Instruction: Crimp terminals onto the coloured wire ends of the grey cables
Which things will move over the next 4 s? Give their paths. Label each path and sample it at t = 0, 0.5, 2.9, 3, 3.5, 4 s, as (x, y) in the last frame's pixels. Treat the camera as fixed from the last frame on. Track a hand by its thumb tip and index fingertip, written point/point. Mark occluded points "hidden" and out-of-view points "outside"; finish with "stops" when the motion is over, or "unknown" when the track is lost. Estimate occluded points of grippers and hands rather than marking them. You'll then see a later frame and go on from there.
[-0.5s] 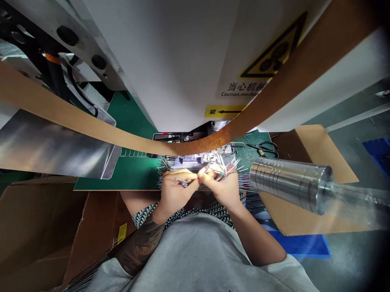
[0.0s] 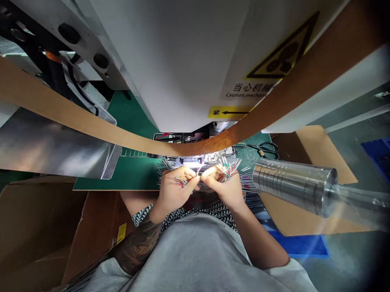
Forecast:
bunch of grey cables with coloured wire ends: (201, 176) (205, 176) (206, 168) (207, 168) (208, 173) (207, 168)
left hand: (199, 177)/(196, 181) (203, 176)/(202, 184) (203, 169)/(196, 180) (203, 169)/(195, 180) (204, 172)/(198, 182) (204, 168)/(196, 180)
right hand: (200, 174)/(210, 183) (204, 167)/(208, 177) (207, 159)/(215, 177) (206, 160)/(216, 178) (209, 167)/(214, 186) unknown

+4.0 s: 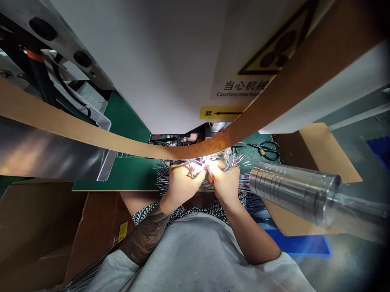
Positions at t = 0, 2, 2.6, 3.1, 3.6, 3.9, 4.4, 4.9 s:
bunch of grey cables with coloured wire ends: (206, 168) (205, 172) (204, 186) stops
left hand: (203, 169)/(194, 181) (201, 172)/(194, 183) (202, 188)/(199, 194) (201, 184)/(198, 195) (203, 183)/(201, 193) (202, 183)/(199, 194) (202, 186)/(201, 192) (201, 185)/(198, 194)

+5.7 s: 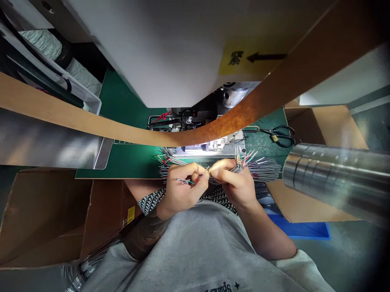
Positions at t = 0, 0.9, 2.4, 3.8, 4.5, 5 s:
right hand: (210, 171)/(210, 174) (213, 170)/(224, 179) (212, 165)/(215, 174) (208, 167)/(208, 171) (210, 169)/(210, 174) (211, 169)/(211, 174)

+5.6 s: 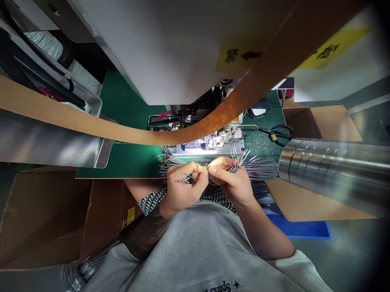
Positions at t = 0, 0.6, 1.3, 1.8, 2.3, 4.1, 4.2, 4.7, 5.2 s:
bunch of grey cables with coloured wire ends: (205, 170) (206, 171) (205, 169) (206, 169) (202, 176) (188, 179) (190, 181) (191, 187) (190, 186)
black-handled scissors: (274, 135) (274, 135) (274, 135) (274, 135) (274, 135) (258, 202) (237, 207) (232, 201) (230, 201)
left hand: (207, 170)/(197, 183) (206, 169)/(198, 184) (207, 168)/(204, 183) (207, 168)/(203, 182) (194, 180)/(195, 187) (205, 171)/(202, 184) (208, 175)/(207, 185) (209, 178)/(211, 188) (207, 177)/(207, 188)
right hand: (208, 167)/(212, 175) (208, 166)/(212, 175) (207, 167)/(208, 171) (210, 165)/(210, 172) (219, 159)/(213, 171) (232, 211)/(234, 194) (218, 211)/(223, 197) (216, 197)/(215, 191) (216, 197)/(216, 193)

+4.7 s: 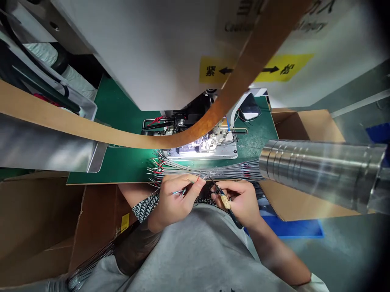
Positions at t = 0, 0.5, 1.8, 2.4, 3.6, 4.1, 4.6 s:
bunch of grey cables with coloured wire ends: (185, 189) (184, 188) (184, 188) (184, 186) (174, 185) (171, 179) (181, 175)
black-handled scissors: (225, 202) (223, 202) (221, 201) (219, 204) hidden hidden (265, 135)
left hand: (202, 180)/(204, 189) (201, 178)/(201, 189) (202, 180)/(200, 191) (202, 180)/(203, 187) (195, 176)/(196, 185) (187, 175)/(189, 183) (196, 168)/(199, 175)
right hand: (210, 198)/(209, 192) (210, 198)/(210, 194) (208, 197)/(209, 195) (203, 200)/(204, 200) unknown

